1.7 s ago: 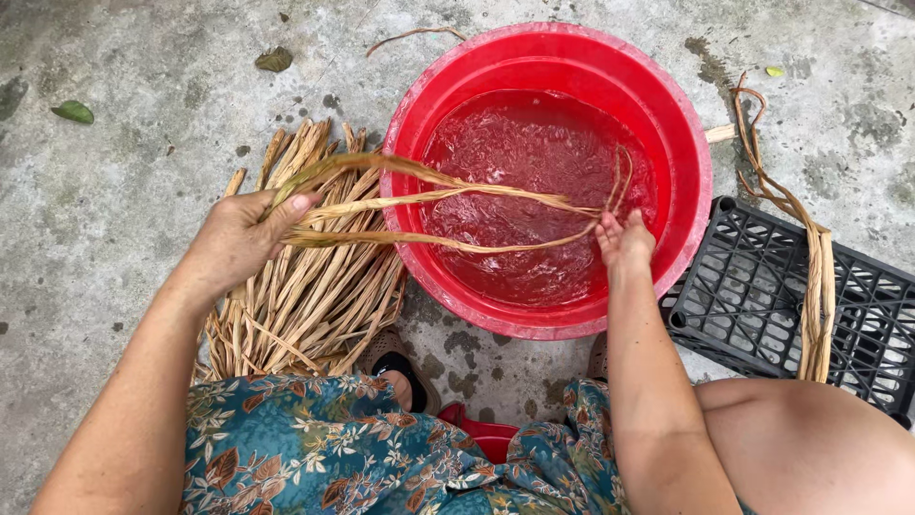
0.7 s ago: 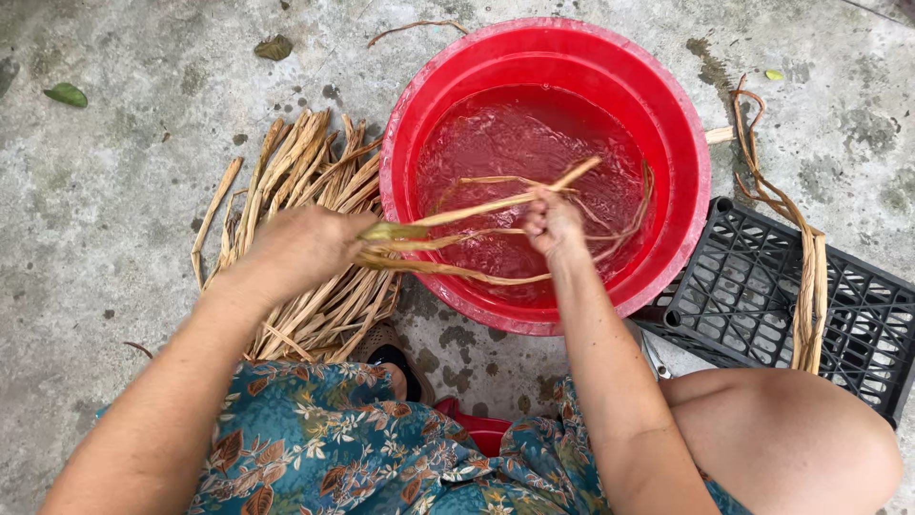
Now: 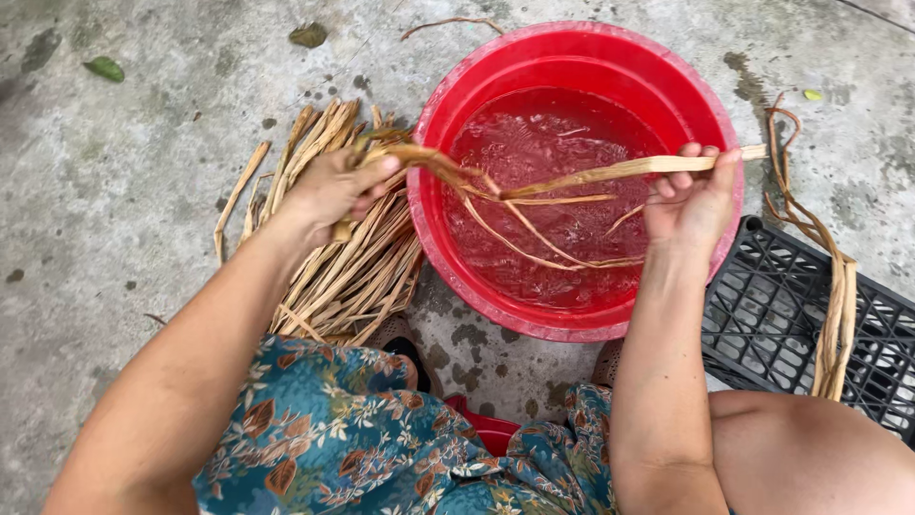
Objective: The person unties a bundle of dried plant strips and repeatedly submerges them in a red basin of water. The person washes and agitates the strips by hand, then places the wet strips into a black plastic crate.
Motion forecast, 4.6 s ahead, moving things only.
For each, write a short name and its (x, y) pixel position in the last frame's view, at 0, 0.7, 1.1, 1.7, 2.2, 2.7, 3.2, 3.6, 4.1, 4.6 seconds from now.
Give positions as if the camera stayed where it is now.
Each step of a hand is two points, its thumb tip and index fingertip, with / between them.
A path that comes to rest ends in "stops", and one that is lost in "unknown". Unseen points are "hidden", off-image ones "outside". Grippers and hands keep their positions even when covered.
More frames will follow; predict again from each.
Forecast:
bunch of dried plant strips: (500, 193) (541, 191) (561, 183) (477, 184) (511, 211) (495, 192) (527, 238) (481, 194) (543, 235) (491, 194)
left hand: (394, 163)/(386, 174) (496, 183)/(496, 182) (525, 201)/(518, 212) (387, 161)/(389, 157) (454, 202)/(447, 181) (458, 259)/(479, 233) (446, 267)/(487, 253) (385, 177)/(382, 147) (506, 307)/(498, 294) (406, 184)/(403, 183)
right hand: (741, 150)/(709, 154) (669, 138)/(659, 147) (673, 148)/(653, 153) (639, 207)/(622, 214) (587, 170)/(570, 181) (488, 215)/(479, 242) (573, 215)/(566, 223) (620, 195)/(596, 211) (557, 197)/(550, 196) (600, 201)/(591, 224)

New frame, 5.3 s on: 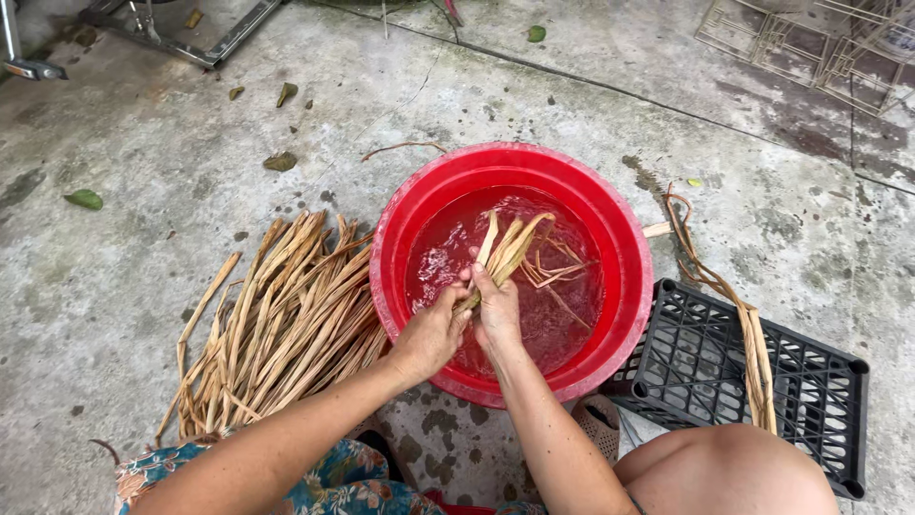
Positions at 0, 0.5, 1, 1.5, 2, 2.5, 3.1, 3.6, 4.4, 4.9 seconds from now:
bunch of dried plant strips: (512, 246) (493, 214) (486, 215) (499, 231) (510, 272) (507, 261) (449, 221) (468, 230) (463, 232) (663, 232)
left hand: (462, 318)/(460, 296) (456, 309)/(459, 287) (470, 318)/(451, 292) (515, 339)/(511, 343) (445, 282)/(449, 291) (499, 345)/(486, 372) (334, 267)/(342, 283) (504, 357)/(499, 329) (493, 290)/(493, 295) (457, 250)/(462, 249)
right hand: (479, 267)/(472, 259) (476, 285)/(473, 291) (504, 300)/(513, 303) (496, 313)/(491, 316) (609, 257)/(589, 258) (493, 285)/(489, 279) (615, 248)/(594, 251) (480, 307)/(472, 315) (487, 334)/(495, 334) (870, 245)/(843, 261)

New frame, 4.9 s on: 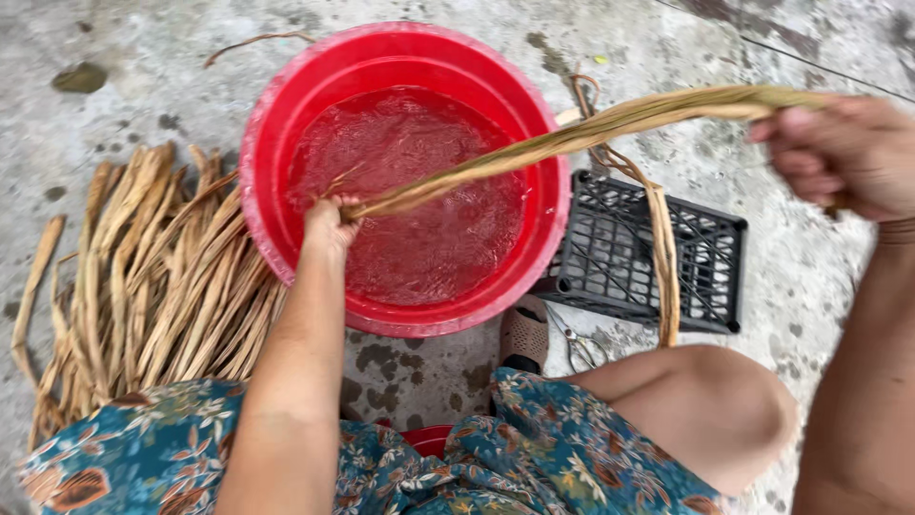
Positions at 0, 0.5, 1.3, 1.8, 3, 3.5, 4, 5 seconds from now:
bunch of dried plant strips: (572, 139) (748, 198) (664, 139) stops
bunch of dried plant strips: hidden hidden hidden hidden outside (296, 119) (420, 1) (390, 123)
right hand: (787, 129)/(758, 150) (749, 296)/(738, 292) (702, 280)/(716, 274) (544, 193)/(533, 156) (485, 156)/(478, 125) (368, 178)/(331, 33) (446, 69)/(453, 52) (441, 194)/(447, 208)

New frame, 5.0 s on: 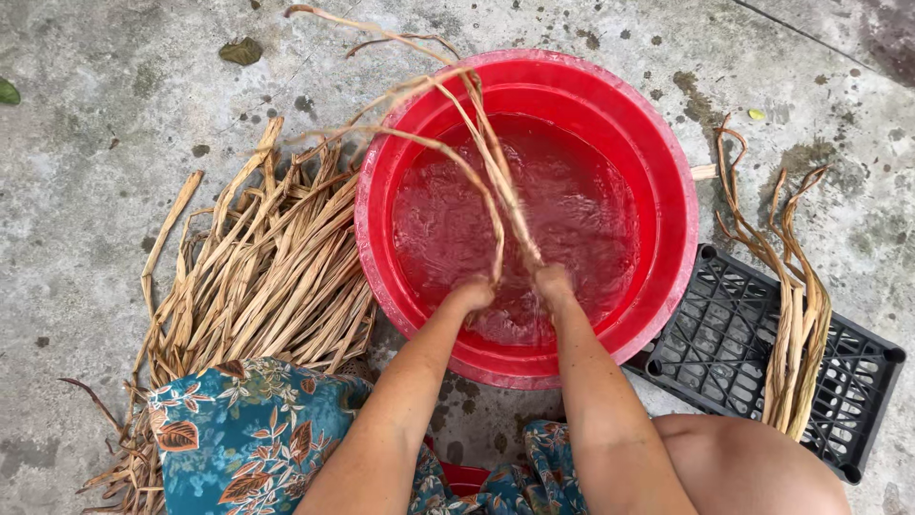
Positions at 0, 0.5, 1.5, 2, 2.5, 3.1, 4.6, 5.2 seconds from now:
bunch of dried plant strips: (493, 179) (500, 173) (506, 213) (507, 192) (465, 159) (513, 211) (467, 235) (494, 271)
left hand: (494, 284)/(490, 282) (509, 256)/(519, 261) (420, 270)/(421, 266) (436, 240)/(433, 242) (415, 200)/(424, 185) (450, 248)/(449, 241) (400, 263)/(403, 225) (412, 315)/(434, 283)
right hand: (527, 261)/(529, 275) (510, 242)/(499, 255) (628, 213)/(599, 217) (612, 205)/(607, 203) (571, 181)/(551, 184) (595, 195)/(590, 202) (579, 195)/(541, 200) (565, 211)/(556, 207)

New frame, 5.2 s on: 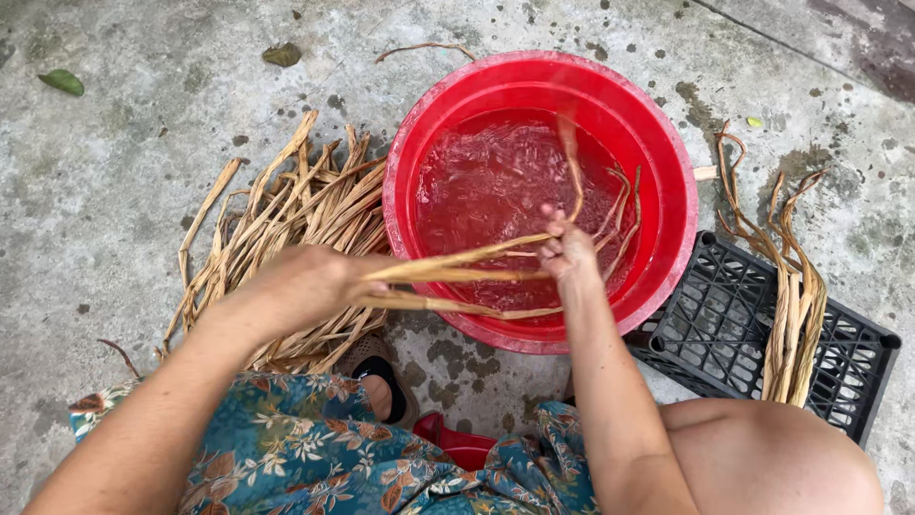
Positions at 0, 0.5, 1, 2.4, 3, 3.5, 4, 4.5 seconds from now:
bunch of dried plant strips: (479, 269) (403, 191) (478, 224) (489, 227) (398, 253) (396, 229) (458, 214) (522, 237)
left hand: (385, 300)/(411, 271) (263, 203)/(265, 207) (434, 332)/(423, 302) (419, 322)/(418, 308) (173, 250)/(189, 251) (289, 237)/(287, 233) (421, 190)/(424, 117) (432, 246)/(431, 221)
right hand: (557, 216)/(547, 211) (649, 216)/(625, 228) (451, 235)/(453, 221) (473, 227)/(469, 225) (597, 234)/(594, 235) (533, 216)/(594, 185) (437, 234)/(437, 221) (506, 258)/(508, 263)

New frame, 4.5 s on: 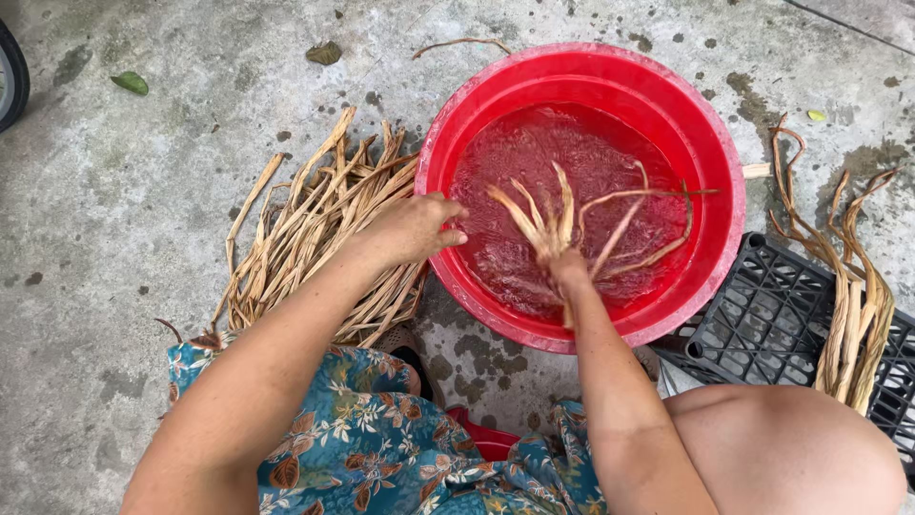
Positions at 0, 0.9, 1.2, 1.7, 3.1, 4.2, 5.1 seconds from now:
bunch of dried plant strips: (558, 236) (544, 206) (547, 217) (546, 217) (527, 227) (522, 245) (467, 192)
left hand: (466, 241)/(465, 217) (533, 232)/(527, 244) (531, 259)/(538, 254) (528, 235)/(528, 257) (522, 252)/(524, 242) (518, 256)/(526, 264) (479, 205)/(493, 222)
right hand: (541, 257)/(542, 262) (548, 207)/(525, 209) (560, 210)/(540, 215) (550, 199)/(540, 195) (633, 189)/(591, 188) (585, 189)/(570, 212) (549, 202)/(518, 212)

